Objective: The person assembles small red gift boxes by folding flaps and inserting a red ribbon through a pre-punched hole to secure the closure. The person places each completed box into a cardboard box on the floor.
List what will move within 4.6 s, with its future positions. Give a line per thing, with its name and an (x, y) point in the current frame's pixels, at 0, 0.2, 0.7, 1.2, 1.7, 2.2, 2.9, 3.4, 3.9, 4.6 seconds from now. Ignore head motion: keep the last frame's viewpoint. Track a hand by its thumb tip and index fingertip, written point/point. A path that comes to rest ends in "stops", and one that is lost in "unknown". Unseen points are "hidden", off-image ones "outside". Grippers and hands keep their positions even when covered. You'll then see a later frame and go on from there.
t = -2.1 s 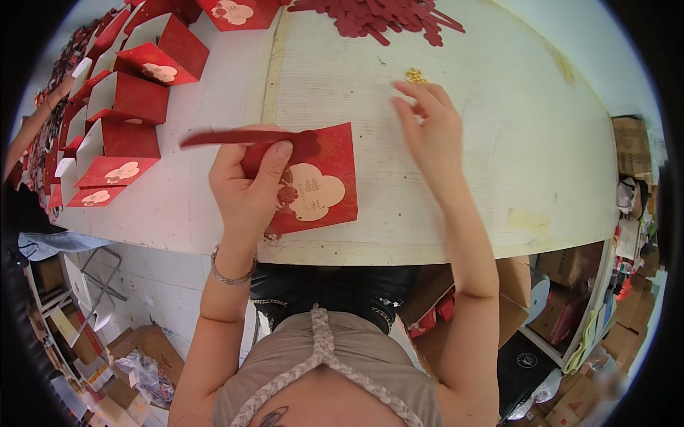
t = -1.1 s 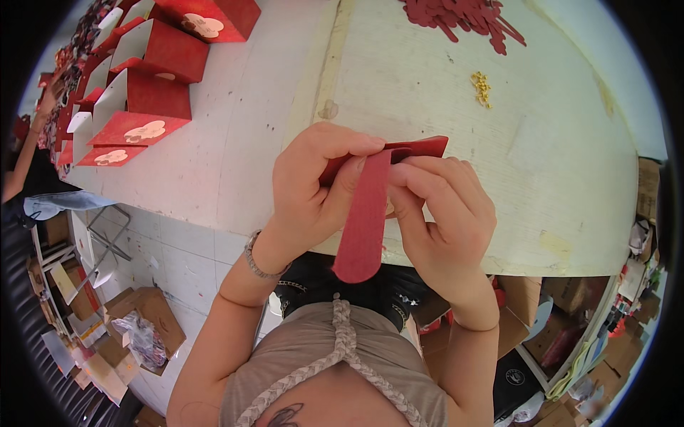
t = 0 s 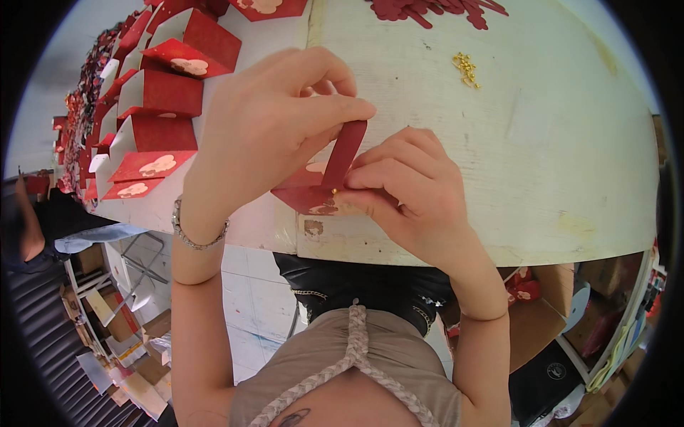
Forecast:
red gift box: (308, 190) (318, 184) (343, 173) (347, 173) (344, 172) (341, 171) (349, 200) (463, 317) hidden hidden
dark red ribbon strip: (343, 156) (308, 159) (306, 184) (305, 186) (318, 217) (321, 219) (340, 180) (506, 297) hidden hidden
red gift box: (162, 96) (162, 96) (162, 96) (162, 96) (162, 96) (162, 96) (162, 96) (162, 96) (334, 182) (374, 185)
left hand: (315, 120)/(359, 104) (311, 146)/(321, 132) (318, 149)/(310, 163) (315, 155)/(305, 154) (331, 213)/(329, 187) (331, 205)/(332, 194) (334, 198)/(313, 169) (266, 112)/(248, 79) (260, 114)/(246, 78) (304, 179)/(319, 175)
right hand: (349, 198)/(359, 184) (346, 205)/(359, 187) (352, 208)/(363, 185) (349, 208)/(360, 186) (352, 211)/(354, 194) (356, 213)/(357, 181) (353, 202)/(372, 194) (500, 317)/(503, 303) (380, 225)/(370, 118) (368, 200)/(394, 177)

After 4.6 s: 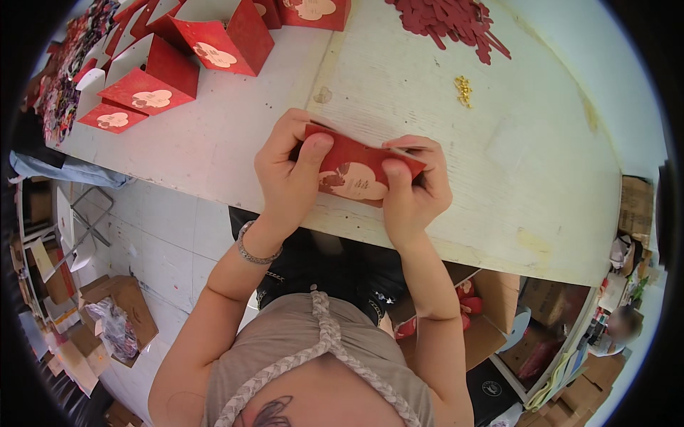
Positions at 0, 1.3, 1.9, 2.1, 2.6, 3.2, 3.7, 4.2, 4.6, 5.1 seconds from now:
red gift box: (356, 169) (352, 173) (347, 174) (344, 178) (345, 178) (343, 192) (343, 174) (339, 82) (334, 128) (347, 121)
left hand: (320, 132)/(324, 139) (345, 113)/(354, 101) (356, 118)/(365, 104) (359, 114)/(364, 112) (356, 122)/(355, 115) (334, 130)/(345, 129) (327, 122)/(327, 129) (374, 152)/(358, 97) (323, 112)/(322, 101) (336, 86)/(332, 77)
right hand: (364, 172)/(393, 156) (388, 128)/(388, 111) (390, 124)/(383, 114) (389, 128)/(380, 118) (381, 126)/(375, 112) (379, 144)/(376, 143) (382, 152)/(374, 125) (335, 152)/(349, 107) outside (455, 28)/(443, 24)

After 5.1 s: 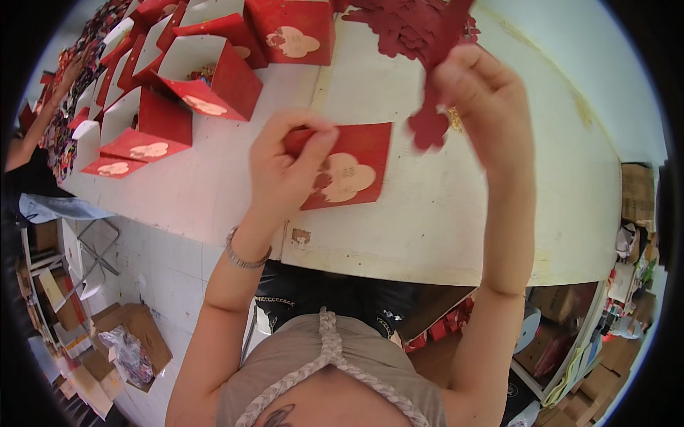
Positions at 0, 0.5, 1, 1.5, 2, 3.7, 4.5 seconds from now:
red gift box: (342, 165) (357, 191) (371, 182) (380, 182) (380, 176) (385, 168) (343, 195)
dark red ribbon strip: (438, 75) (351, 132) (369, 156) (413, 134) (394, 229) (426, 122) (367, 174)
left hand: (328, 135)/(324, 128) (343, 159)/(342, 139) (349, 170)/(352, 159) (353, 163)/(356, 155) (363, 171)/(364, 162) (377, 193)/(372, 180) (345, 164)/(360, 149)
right hand: (442, 68)/(430, 62) (368, 142)/(378, 131) (438, 107)/(442, 98) (459, 142)/(456, 138) (375, 201)/(384, 192) (392, 194)/(396, 185) (363, 197)/(380, 186)

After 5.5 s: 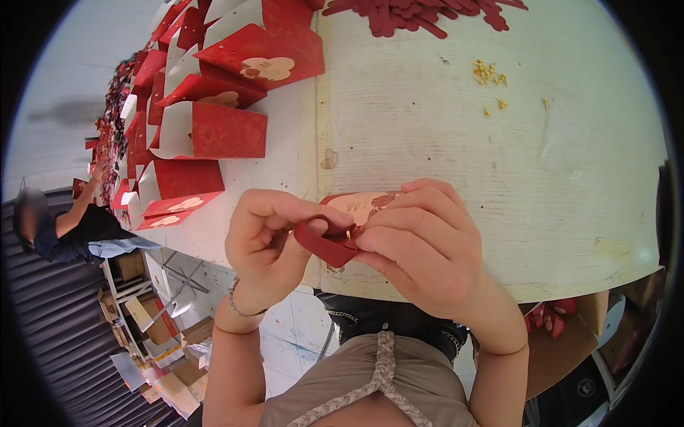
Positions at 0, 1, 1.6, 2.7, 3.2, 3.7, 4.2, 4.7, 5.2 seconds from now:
red gift box: (358, 213) (358, 212) (363, 225) (364, 259) (453, 306) hidden hidden hidden hidden
dark red ribbon strip: (318, 241) (342, 277) (363, 278) (373, 236) (529, 299) hidden hidden hidden hidden
small gold fastener pin: (348, 234) (357, 239) (366, 244) hidden hidden hidden hidden hidden hidden
red gift box: (214, 130) (214, 130) (214, 130) (214, 130) (214, 130) (370, 247) (388, 193) (394, 213) (391, 224)
left hand: (318, 225)/(299, 208) (341, 251)/(350, 243) (351, 250)/(357, 248) (359, 246)/(336, 219) (314, 218)/(262, 171) (304, 230)/(304, 237) (318, 267)/(305, 178) (325, 211)/(334, 203) (340, 196)/(341, 164)
right hand: (368, 256)/(377, 235) (374, 260)/(364, 236) (387, 265)/(385, 249) (372, 252)/(374, 244) (508, 295)/(507, 275) (393, 298)/(384, 186) (383, 257)/(421, 221) (404, 214)/(417, 210) (397, 192)/(393, 167)

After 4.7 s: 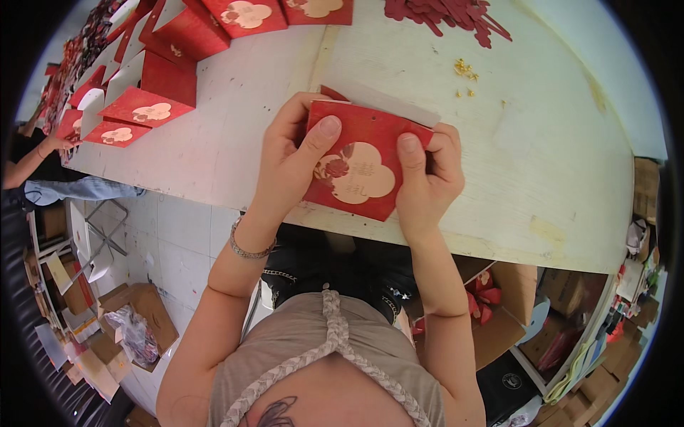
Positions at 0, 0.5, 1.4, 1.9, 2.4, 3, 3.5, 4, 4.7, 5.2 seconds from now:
red gift box: (363, 158) (353, 172) (347, 188) (349, 202) (332, 178) (342, 133) (346, 141) (349, 158) (365, 163) (376, 170)
dark red ribbon strip: hidden hidden hidden hidden hidden hidden (435, 12) (353, 48) (360, 57) (415, 155)
left hand: (334, 116)/(337, 117) (343, 113)/(344, 92) (327, 137)/(337, 151) (322, 158)/(336, 148) (309, 131)/(324, 133) (319, 102)/(318, 90) (323, 84)/(334, 79) (361, 99)/(350, 97) (359, 120)/(362, 111) (372, 141)/(379, 129)
right hand: (397, 139)/(405, 141) (388, 126)/(389, 105) (381, 144)/(370, 135) (381, 171)/(373, 167) (374, 160)/(365, 140) outside (456, 16)/outside (499, 80)/(496, 71) (386, 159)/(393, 135) (387, 166)/(397, 150)

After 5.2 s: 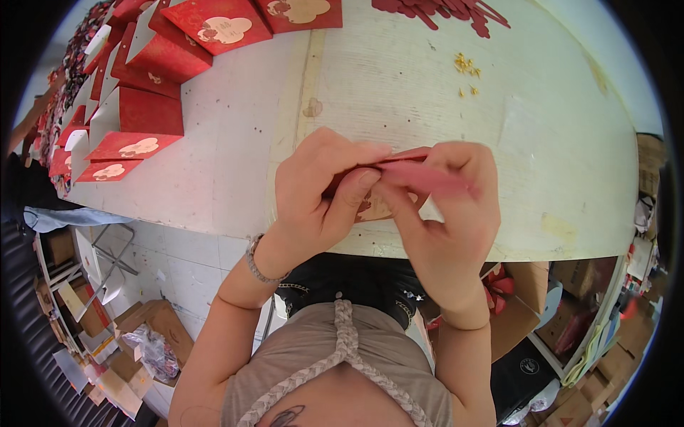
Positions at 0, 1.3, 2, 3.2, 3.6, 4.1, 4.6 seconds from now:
red gift box: (379, 187) (380, 200) (393, 190) (375, 200) (378, 203) (379, 203) (378, 197)
dark red ribbon strip: (422, 178) (363, 284) (337, 164) (483, 213) (434, 260) (487, 179) (456, 138)
left hand: (374, 166)/(381, 154) (372, 249)/(367, 232) (377, 257)/(365, 223) (388, 261)/(362, 240) (388, 263)/(365, 247) (390, 262)/(374, 234) (385, 184)/(398, 175)
right hand: (392, 190)/(402, 176) (392, 255)/(388, 269) (407, 219)/(397, 230) (419, 251)/(427, 256) (393, 263)/(413, 270) (400, 258)/(408, 269) (398, 223)/(413, 224)

